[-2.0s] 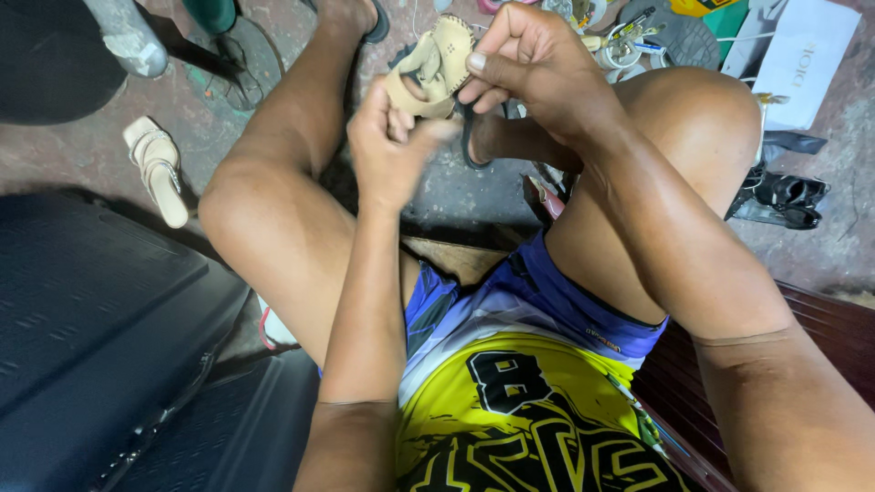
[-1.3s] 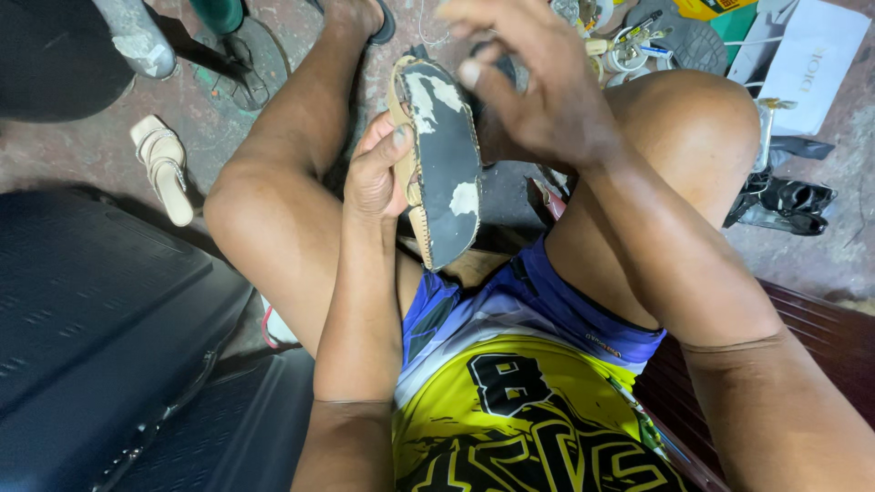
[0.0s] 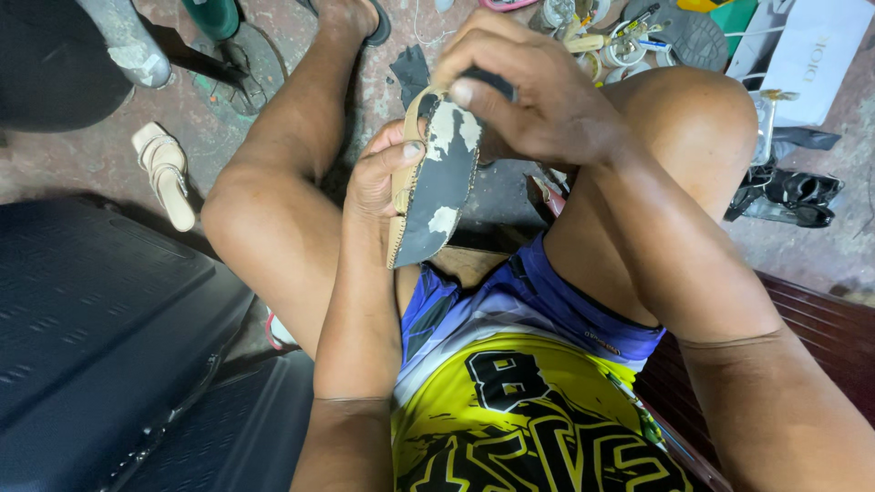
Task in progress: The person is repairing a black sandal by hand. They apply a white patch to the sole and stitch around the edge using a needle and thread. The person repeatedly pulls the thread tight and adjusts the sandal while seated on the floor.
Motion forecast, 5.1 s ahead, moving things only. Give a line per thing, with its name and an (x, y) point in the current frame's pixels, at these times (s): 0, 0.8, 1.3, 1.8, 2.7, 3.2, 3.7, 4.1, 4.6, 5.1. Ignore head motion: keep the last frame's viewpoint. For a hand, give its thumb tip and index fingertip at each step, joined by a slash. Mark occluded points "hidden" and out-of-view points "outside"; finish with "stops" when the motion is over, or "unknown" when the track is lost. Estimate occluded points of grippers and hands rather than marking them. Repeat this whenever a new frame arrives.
beige sandal with worn black sole: (435, 175) (449, 137) (442, 136) (454, 144) (459, 150) (494, 147) (546, 141) (548, 136) (565, 128) (497, 111)
left hand: (413, 152)/(439, 137) (437, 129)/(426, 105) (428, 118)/(426, 112) (412, 104)/(420, 103) (410, 101)/(427, 112) (438, 95)/(450, 115) (514, 94)/(506, 108) (506, 72)/(504, 120) (501, 50)/(517, 96) (436, 76)/(485, 105)
right hand: (455, 89)/(456, 85) (461, 110)/(451, 87) (453, 115)/(450, 91) (454, 105)/(445, 96) (451, 106)/(437, 103) (484, 105)/(469, 101) (528, 118)/(527, 85) (549, 130)/(548, 117) (565, 110)/(563, 100) (525, 148)/(526, 139)

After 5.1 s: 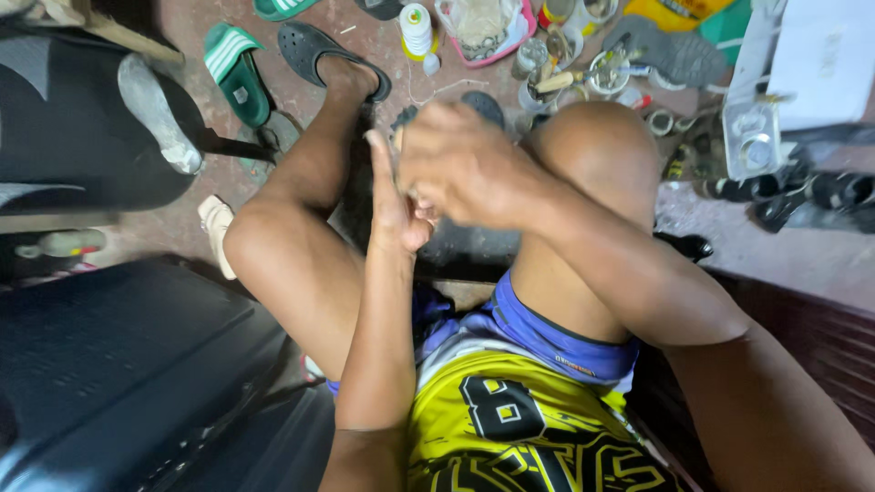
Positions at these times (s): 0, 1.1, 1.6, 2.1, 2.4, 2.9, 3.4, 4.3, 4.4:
beige sandal with worn black sole: (417, 164) (313, 146) (279, 182) (356, 171) (382, 171) (382, 162) (359, 135) (349, 169) (344, 170)
left hand: (379, 140)/(425, 157) (301, 173)/(329, 140) (253, 180)/(278, 152) (326, 177)/(343, 180) (397, 187)/(367, 141) (373, 141)/(370, 145) (373, 171)/(344, 162) (341, 167)/(349, 145) (337, 169)/(340, 144)
right hand: (422, 194)/(416, 188) (300, 121)/(288, 79) (276, 156)/(263, 148) (353, 143)/(351, 145) (387, 170)/(363, 162) (395, 143)/(397, 146) (387, 94)/(382, 101) (360, 174)/(349, 143) (355, 180)/(343, 148)

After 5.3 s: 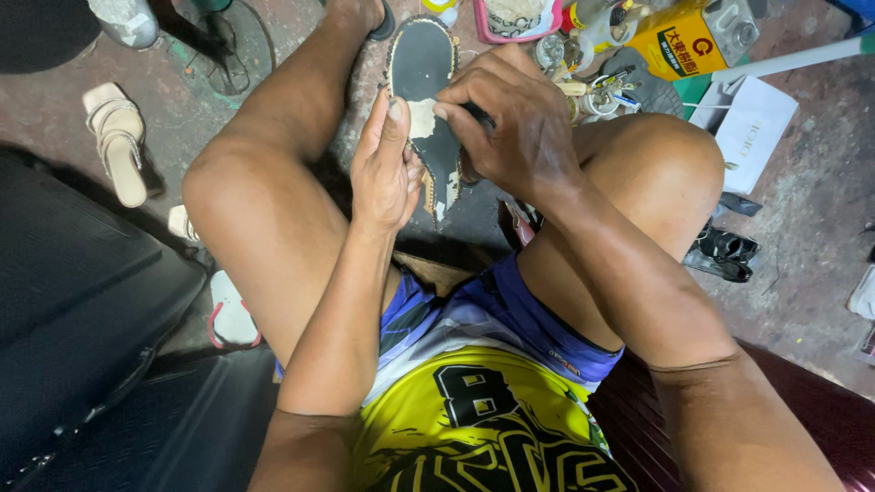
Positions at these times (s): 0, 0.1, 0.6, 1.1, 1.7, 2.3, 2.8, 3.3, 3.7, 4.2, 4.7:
beige sandal with worn black sole: (427, 116) (430, 116) (436, 125) (437, 120) (441, 118) (443, 155) (449, 138) (418, 131) (452, 127) (422, 79) (415, 76)
left hand: (395, 110)/(409, 82) (405, 116)/(420, 87) (420, 125)/(415, 70) (420, 133)/(418, 78) (425, 123)/(428, 106) (435, 128)/(439, 118) (422, 125)/(436, 115) (382, 109)/(399, 102) (407, 77)/(406, 64) (437, 86)/(427, 49) (446, 108)/(427, 81)
right hand: (439, 110)/(451, 100) (442, 104)/(457, 101) (453, 102)/(466, 100) (468, 85)/(478, 87) (439, 115)/(446, 89) (457, 110)/(465, 110) (502, 73)/(508, 75) (506, 66)/(513, 58) (469, 93)/(468, 101) (470, 23)/(455, 55) (438, 47)/(442, 70)

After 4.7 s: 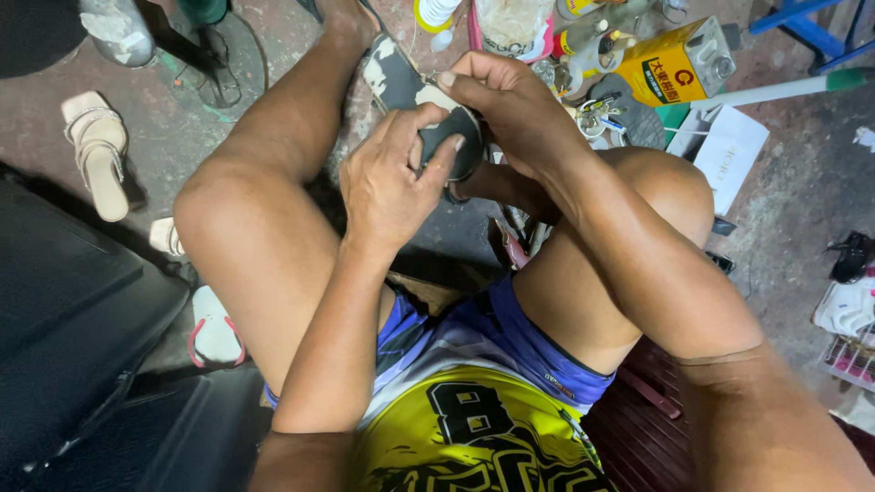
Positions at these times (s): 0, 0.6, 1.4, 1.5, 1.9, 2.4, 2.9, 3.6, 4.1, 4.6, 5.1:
beige sandal with worn black sole: (422, 109) (419, 120) (440, 102) (444, 98) (458, 106) (463, 131) (445, 139) (439, 142) (438, 143) (429, 139) (440, 110)
left hand: (452, 142)/(435, 116) (424, 135)/(419, 127) (422, 101)/(411, 65) (431, 101)/(428, 71) (444, 105)/(441, 83) (439, 110)/(432, 99) (421, 107)/(415, 90) (408, 109)/(402, 100) (410, 115)/(407, 104) (397, 113)/(397, 115) (343, 92)/(357, 131)
right hand: (445, 83)/(448, 104) (420, 92)/(428, 118) (459, 87)/(466, 92) (460, 98)/(470, 100) (458, 105)/(475, 69) (455, 109)/(462, 74) (436, 107)/(428, 71) (442, 120)/(421, 77) (447, 120)/(418, 81) (440, 123)/(407, 86) (472, 98)/(449, 49)

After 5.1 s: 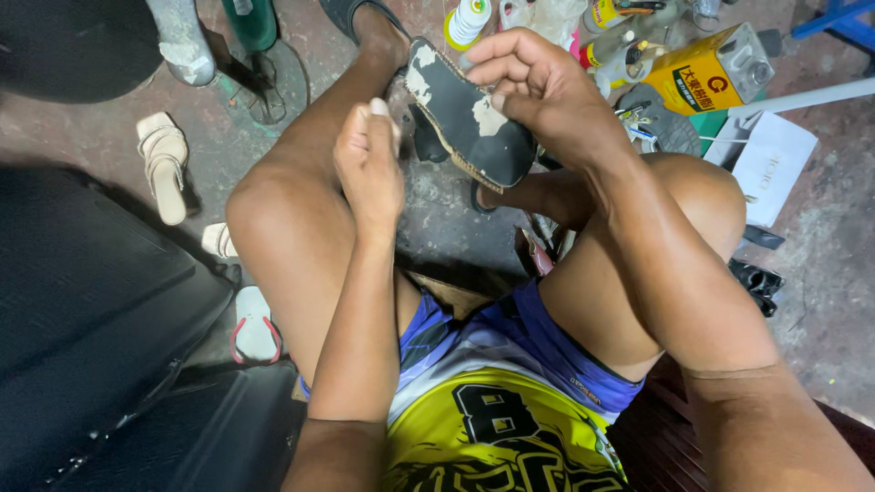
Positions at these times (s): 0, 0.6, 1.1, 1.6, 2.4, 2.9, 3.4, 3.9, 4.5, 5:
beige sandal with worn black sole: (465, 116) (453, 119) (472, 138) (459, 115) (451, 111) (440, 115) (440, 108) (436, 117) (437, 113) (541, 47)
left hand: (377, 102)/(389, 138) (428, 129)/(442, 119) (433, 125)/(439, 124) (461, 122)/(446, 107) (453, 125)/(440, 110) (437, 125)/(432, 121) (432, 117)/(431, 113) (431, 122)/(431, 122) (394, 113)/(396, 116) (398, 89)/(411, 103)
right hand: (495, 105)/(473, 59) (501, 74)/(479, 63) (487, 85)/(477, 102) (471, 91)/(473, 107) (464, 95)/(460, 109) (452, 109)/(449, 118) (451, 101)/(447, 109) (444, 118)/(442, 118) (472, 93)/(472, 95) (621, 10)/(606, 8)

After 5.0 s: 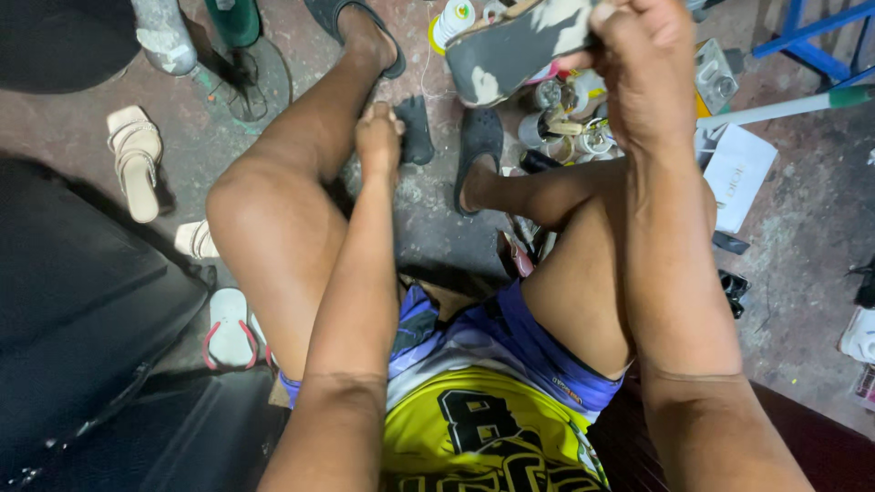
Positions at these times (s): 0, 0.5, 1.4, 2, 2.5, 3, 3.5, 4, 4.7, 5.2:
beige sandal with worn black sole: (526, 48) (551, 52) (487, 70) (416, 66) (342, 58) (301, 119) (347, 144) (349, 157) (309, 170) (317, 171)
left hand: (383, 88)/(396, 102) (410, 112)/(413, 118) (462, 119)/(453, 84) (394, 123)/(387, 112) (310, 134)/(307, 112) (281, 174)/(245, 143) (342, 188)/(331, 141) (347, 199)/(332, 179) (306, 212)/(280, 180) (306, 205)/(289, 197)
right hand: (602, 14)/(588, 12) (636, 27)/(630, 42) (577, 30)/(568, 27) (449, 78)/(453, 64) (393, 70)/(388, 60) (306, 108)/(302, 97) (310, 98)/(307, 98) (301, 123)/(308, 132) (254, 131)/(259, 136) (262, 129)/(268, 135)

